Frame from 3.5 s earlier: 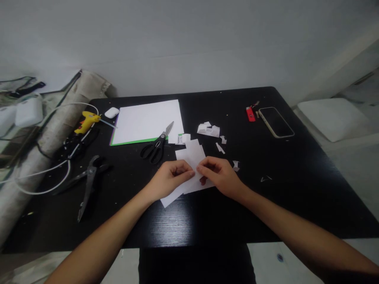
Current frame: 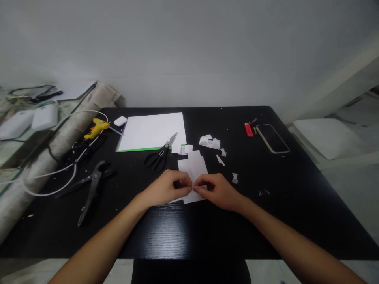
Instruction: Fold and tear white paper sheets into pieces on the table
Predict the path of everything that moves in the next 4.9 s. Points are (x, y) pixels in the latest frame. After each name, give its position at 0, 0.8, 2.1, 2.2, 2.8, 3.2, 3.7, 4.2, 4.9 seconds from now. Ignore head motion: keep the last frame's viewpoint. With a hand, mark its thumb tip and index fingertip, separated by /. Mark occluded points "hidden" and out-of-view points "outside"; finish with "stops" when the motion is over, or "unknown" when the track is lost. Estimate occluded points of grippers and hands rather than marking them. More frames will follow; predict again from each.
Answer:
white paper strip: (191, 193) (193, 171) (193, 171) (193, 171) (193, 171) (193, 173) (192, 175) stops
left hand: (190, 189)/(190, 191) (171, 168)/(170, 170) (188, 177)/(190, 168) (189, 178)/(190, 168) (189, 177)/(190, 167) (190, 176)/(191, 172) (191, 178)/(194, 173) (190, 174)/(188, 172) (190, 174)/(193, 172)
right hand: (194, 188)/(194, 191) (205, 168)/(206, 172) (199, 178)/(198, 168) (199, 178)/(198, 169) (199, 178)/(198, 169) (201, 176)/(198, 172) (199, 178)/(198, 175) (200, 174)/(203, 172) (200, 173)/(204, 173)

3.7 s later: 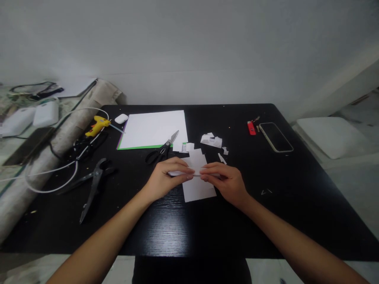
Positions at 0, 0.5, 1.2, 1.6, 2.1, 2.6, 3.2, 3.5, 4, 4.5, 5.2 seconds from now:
white paper strip: (194, 174) (193, 173) (194, 175) (195, 175) (195, 173) (193, 180) (191, 194) stops
right hand: (201, 177)/(199, 173) (202, 173)/(204, 170) (202, 172)/(205, 171) (202, 173)/(204, 172) (203, 172)/(205, 167) (202, 172)/(206, 167) (201, 173)/(202, 169) (202, 173)/(203, 169) (202, 171)/(203, 169) (204, 171)/(207, 168) (200, 173)/(202, 177)

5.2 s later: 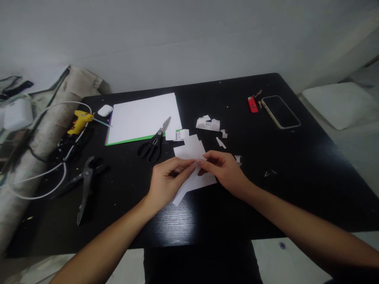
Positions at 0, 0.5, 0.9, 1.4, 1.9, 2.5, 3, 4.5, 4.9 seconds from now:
white paper strip: (187, 185) (193, 188) (203, 199) (201, 181) (196, 173) (190, 166) (185, 163) (177, 161) (174, 161)
left hand: (195, 167)/(195, 163) (196, 169)/(192, 174) (193, 167)/(191, 175) (183, 157)/(181, 166) (183, 155)/(176, 169) (185, 160)/(181, 170) (190, 164)/(187, 173) (189, 161)/(187, 167) (191, 162)/(189, 169)
right hand: (196, 162)/(198, 166) (194, 165)/(198, 170) (192, 172)/(195, 175) (190, 173)/(192, 179) (189, 173)/(194, 180) (191, 171)/(196, 179) (192, 168)/(196, 176) (194, 164)/(198, 172) (194, 165)/(200, 173)

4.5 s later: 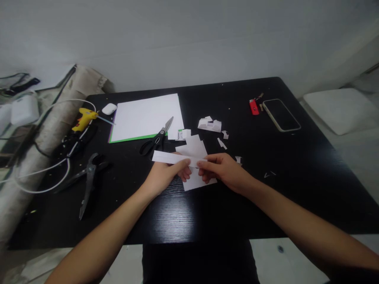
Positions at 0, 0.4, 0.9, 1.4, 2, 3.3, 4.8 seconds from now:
white paper strip: (179, 159) (176, 160) (174, 160) (187, 158) (195, 164) stops
left hand: (191, 160)/(188, 166) (192, 161)/(191, 168) (191, 161)/(188, 167) (172, 150)/(167, 136) (190, 166)/(194, 166) (192, 168)/(198, 164) (193, 166)/(193, 169)
right hand: (196, 163)/(199, 171) (196, 164)/(201, 172) (196, 161)/(199, 172) (200, 158)/(205, 166) (197, 165)/(199, 156) (197, 165)/(200, 160) (194, 165)/(197, 170)

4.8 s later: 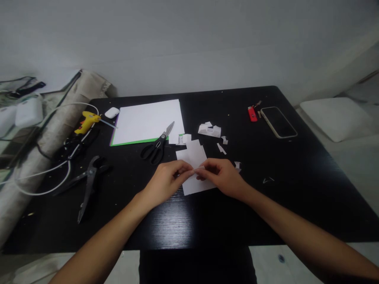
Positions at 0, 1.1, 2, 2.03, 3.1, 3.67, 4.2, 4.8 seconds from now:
white paper strip: (194, 171) (192, 159) (195, 174) (195, 174) (206, 154) (211, 157) (213, 160) (207, 159)
left hand: (193, 171)/(193, 174) (176, 157)/(175, 159) (188, 175)/(196, 178) (187, 174)/(194, 176) (190, 162)/(188, 169) (194, 166)/(192, 171) stops
right hand: (194, 170)/(197, 175) (204, 158)/(206, 160) (206, 179)/(193, 173) (206, 179)/(194, 174) (211, 155)/(222, 137) (197, 163)/(198, 177) (196, 167)/(196, 177) (198, 166)/(198, 171)

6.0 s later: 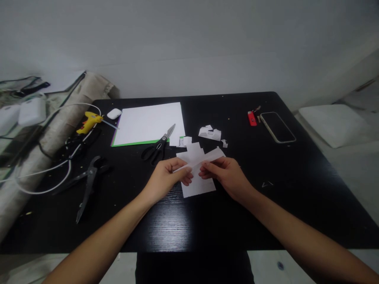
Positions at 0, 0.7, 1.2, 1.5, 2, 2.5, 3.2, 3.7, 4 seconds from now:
white paper strip: (199, 163) (196, 167) (195, 167) (192, 173) (188, 178) (185, 182) (194, 172) (198, 155) (197, 152)
left hand: (193, 168)/(190, 172) (197, 170)/(195, 174) (195, 170)/(191, 175) (196, 174)/(195, 177) (196, 174)/(194, 179) (196, 172)/(195, 179) (194, 172)/(192, 178) (181, 161)/(180, 163) (181, 157)/(179, 156)
right hand: (202, 163)/(202, 166) (198, 168)/(197, 173) (202, 163)/(204, 168) (197, 169)/(199, 176) (202, 162)/(204, 167) (200, 166)/(202, 171) (204, 162)/(210, 171) (212, 150)/(216, 156) (212, 148)/(214, 155)

